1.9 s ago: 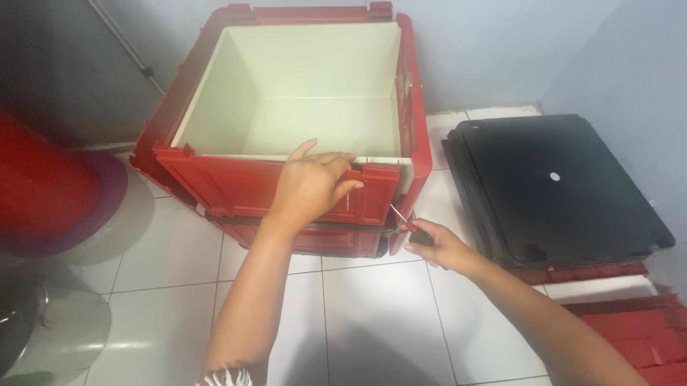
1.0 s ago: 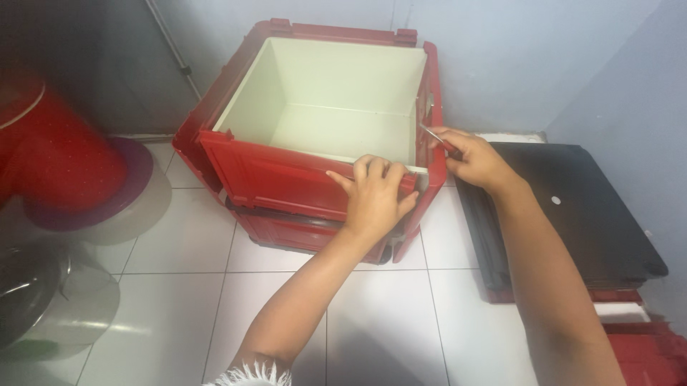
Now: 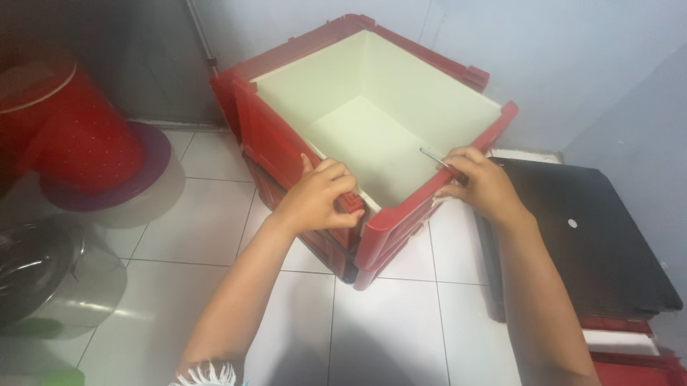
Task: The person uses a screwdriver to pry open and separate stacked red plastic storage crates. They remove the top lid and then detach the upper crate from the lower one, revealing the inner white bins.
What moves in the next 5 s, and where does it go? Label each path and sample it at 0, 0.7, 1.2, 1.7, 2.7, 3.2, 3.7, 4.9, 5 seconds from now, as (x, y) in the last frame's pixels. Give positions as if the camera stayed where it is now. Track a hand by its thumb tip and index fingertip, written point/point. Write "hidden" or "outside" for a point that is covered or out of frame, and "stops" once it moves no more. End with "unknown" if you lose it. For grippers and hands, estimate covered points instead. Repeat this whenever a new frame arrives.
red-handled screwdriver: (444, 164) (447, 162) (447, 187) (478, 160) (437, 175) (467, 174) (537, 182) outside outside
white drawer with red front: (374, 134) (374, 136) (380, 143) (372, 129) (375, 131) (387, 110) (425, 61) outside outside
red plastic drawer cabinet: (346, 184) (366, 180) (376, 178) (371, 166) (368, 154) stops
left hand: (357, 216)/(350, 198) (294, 180)/(263, 127) (283, 168)/(268, 132) (242, 150)/(244, 138) (321, 192)/(316, 173) (323, 188)/(319, 167) (341, 181)/(342, 165) (657, 192)/(669, 190) (650, 203)/(662, 201)
right hand: (438, 195)/(440, 167) (442, 190)/(447, 156) (437, 206)/(453, 195) (461, 176)/(468, 152) (441, 190)/(442, 170) (472, 192)/(477, 168) (531, 192)/(542, 170) outside outside

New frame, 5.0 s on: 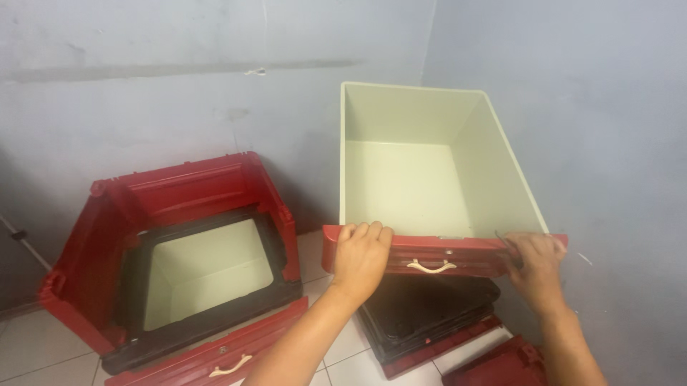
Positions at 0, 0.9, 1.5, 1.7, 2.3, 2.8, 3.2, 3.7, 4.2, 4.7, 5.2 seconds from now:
red-handled screwdriver: (507, 244) (483, 288) (451, 278) (412, 289) (311, 319) (313, 338) (299, 323) (323, 300) (312, 302) stops
white drawer with red front: (429, 184) (417, 249) (426, 245) (422, 247) (401, 239) stops
left hand: (380, 245)/(384, 242) (382, 289)/(384, 282) (356, 324)/(377, 305) (290, 339)/(301, 319) (228, 355)/(219, 306) (225, 371)/(221, 316) (253, 362)/(250, 312) stops
right hand: (502, 256)/(504, 237) (479, 294)/(481, 277) (457, 283)/(450, 273) (419, 287)/(411, 280) (305, 340)/(285, 320) (298, 336)/(301, 334) (301, 330)/(296, 313) (329, 312)/(316, 299) (323, 317)/(310, 303) (321, 318)/(307, 299) (317, 323)/(302, 298)

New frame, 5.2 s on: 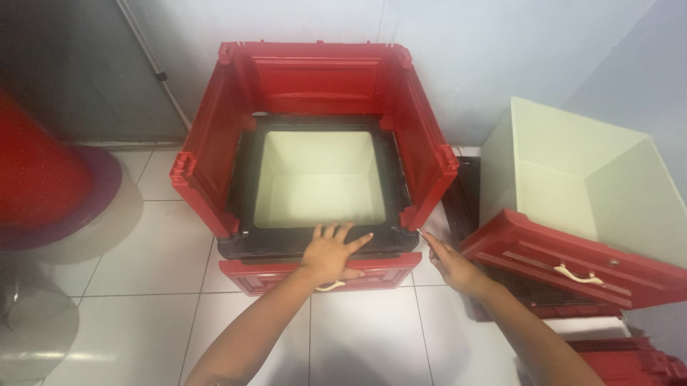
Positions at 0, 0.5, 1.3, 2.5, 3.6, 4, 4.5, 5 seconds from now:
red-handled screwdriver: (428, 240) (427, 240) (303, 233) hidden (297, 236) (288, 234) stops
red plastic drawer cabinet: (318, 169) (318, 169) (318, 169) (334, 159) (342, 168) (331, 162) (337, 169) (336, 168)
left hand: (361, 278)/(369, 235) (362, 277)/(371, 234) (243, 208)/(237, 187) (246, 209)/(224, 175) (276, 239)/(246, 193) (271, 220)/(235, 172) (266, 225)/(234, 178) (257, 228)/(230, 179)
right hand: (433, 264)/(423, 232) (434, 260)/(427, 233) (322, 252)/(306, 228) (295, 251)/(281, 233) (311, 246)/(295, 230) (299, 240)/(285, 229) (289, 237)/(273, 234) (297, 247)/(286, 236)

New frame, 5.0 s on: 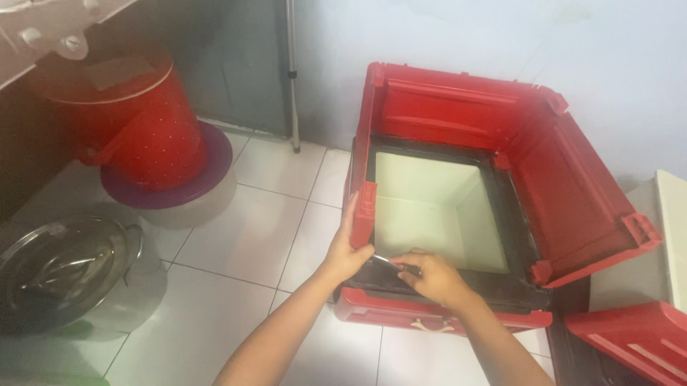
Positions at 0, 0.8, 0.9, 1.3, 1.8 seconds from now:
red-handled screwdriver: (395, 264) (398, 254) (397, 256) (383, 249) (407, 269)
right hand: (402, 275)/(391, 260) (402, 266)/(389, 253) (401, 267)/(390, 252) (403, 259)/(391, 256) (414, 287)/(406, 260)

